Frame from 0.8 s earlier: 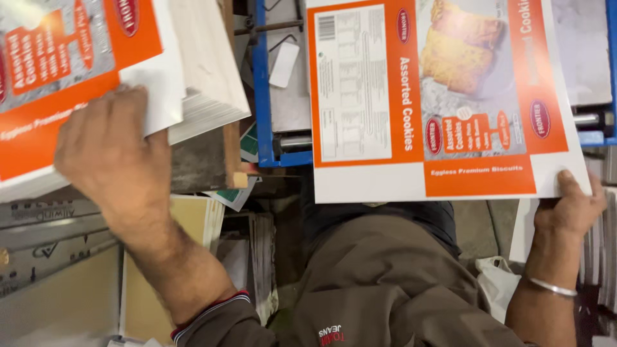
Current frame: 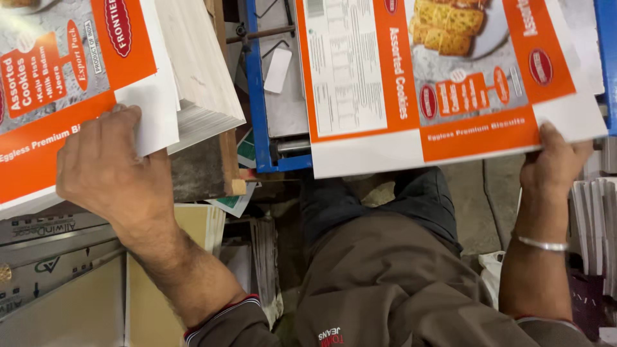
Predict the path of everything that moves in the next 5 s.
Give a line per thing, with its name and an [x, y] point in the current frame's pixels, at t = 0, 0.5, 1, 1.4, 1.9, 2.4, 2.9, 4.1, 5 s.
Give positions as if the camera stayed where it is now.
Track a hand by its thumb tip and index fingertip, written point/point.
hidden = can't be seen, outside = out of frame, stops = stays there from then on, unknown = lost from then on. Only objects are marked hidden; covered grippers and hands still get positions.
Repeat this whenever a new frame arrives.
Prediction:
orange and white printed cookie box sheet: [439, 53] [427, 27] [420, 20] [420, 20] hidden hidden hidden hidden hidden
orange and white printed cookie box sheet: [58, 77] [44, 83] [79, 93] [259, 75] [445, 36] [431, 97] [432, 52] [505, 13] hidden
orange and white printed cookie box sheet: hidden hidden hidden [8, 114] [46, 90] [61, 66] [59, 72] [223, 98] [433, 90]
orange and white printed cookie box sheet: hidden hidden hidden hidden hidden hidden hidden outside [60, 63]
left hand: [142, 134]/[132, 118] [156, 145]/[141, 118] [232, 139]/[222, 100] [312, 186]/[286, 137] [164, 131]/[153, 104] [170, 116]/[148, 101] [173, 126]/[150, 103] [321, 182]/[292, 130] [158, 119]/[137, 96]
right hand: [546, 125]/[569, 102] [498, 102]/[493, 94] [427, 126]/[407, 102] [468, 87]/[474, 59] [553, 104]/[574, 80] [540, 171]/[558, 154] [544, 110]/[562, 97] [455, 89]/[456, 60] [550, 165]/[563, 148]

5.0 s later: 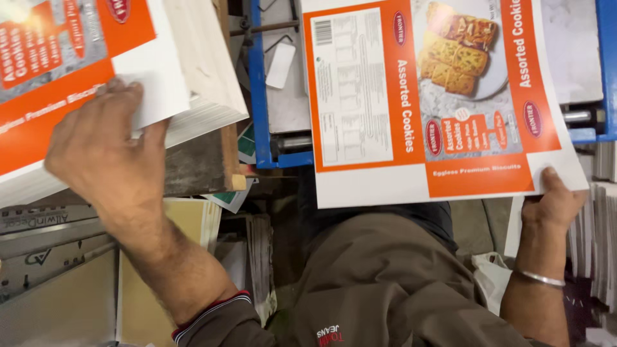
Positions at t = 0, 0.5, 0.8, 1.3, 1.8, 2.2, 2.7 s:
orange and white printed cookie box sheet: [434, 92] [436, 78] [436, 53] [420, 27] [420, 27] [420, 27] hidden
orange and white printed cookie box sheet: [58, 58] [61, 61] [45, 62] [39, 68] [74, 85] [247, 72] [452, 41]
left hand: [157, 117]/[136, 93] [160, 124]/[137, 101] [162, 114]/[135, 98] [139, 114]/[108, 96] [223, 113]/[206, 81] [324, 185]/[299, 136] [146, 119]/[126, 87]
right hand: [547, 168]/[560, 152] [558, 149]/[579, 135] [532, 118]/[537, 105] [490, 132]/[482, 128] [430, 116]/[413, 94] [456, 80]/[459, 51] [549, 107]/[572, 82]

